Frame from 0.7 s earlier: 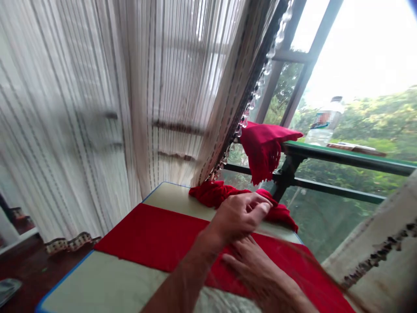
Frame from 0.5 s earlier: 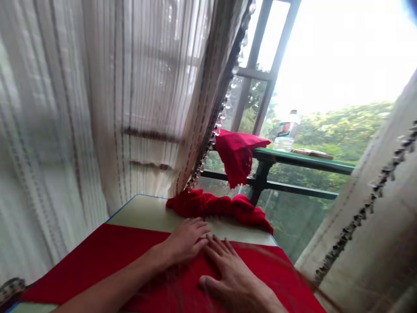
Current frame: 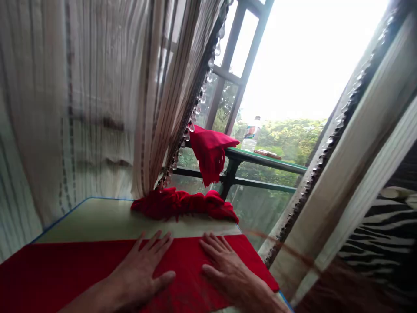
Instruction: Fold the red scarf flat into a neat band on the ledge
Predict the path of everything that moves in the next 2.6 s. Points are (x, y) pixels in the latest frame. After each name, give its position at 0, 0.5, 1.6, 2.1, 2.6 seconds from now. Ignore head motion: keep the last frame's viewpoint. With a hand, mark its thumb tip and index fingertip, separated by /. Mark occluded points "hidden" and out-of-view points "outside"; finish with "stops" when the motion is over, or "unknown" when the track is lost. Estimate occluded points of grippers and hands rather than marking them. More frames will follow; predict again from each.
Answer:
flat red scarf band: (166, 271) (154, 288) (157, 285) (163, 272) (158, 276)
left hand: (175, 274)/(175, 241) (177, 283)/(175, 243) (169, 279)/(168, 242) (171, 279)/(169, 242) (175, 290)/(172, 246)
right hand: (206, 280)/(201, 242) (218, 257)/(216, 234) (197, 258)/(197, 237) (191, 279)/(187, 243) unknown

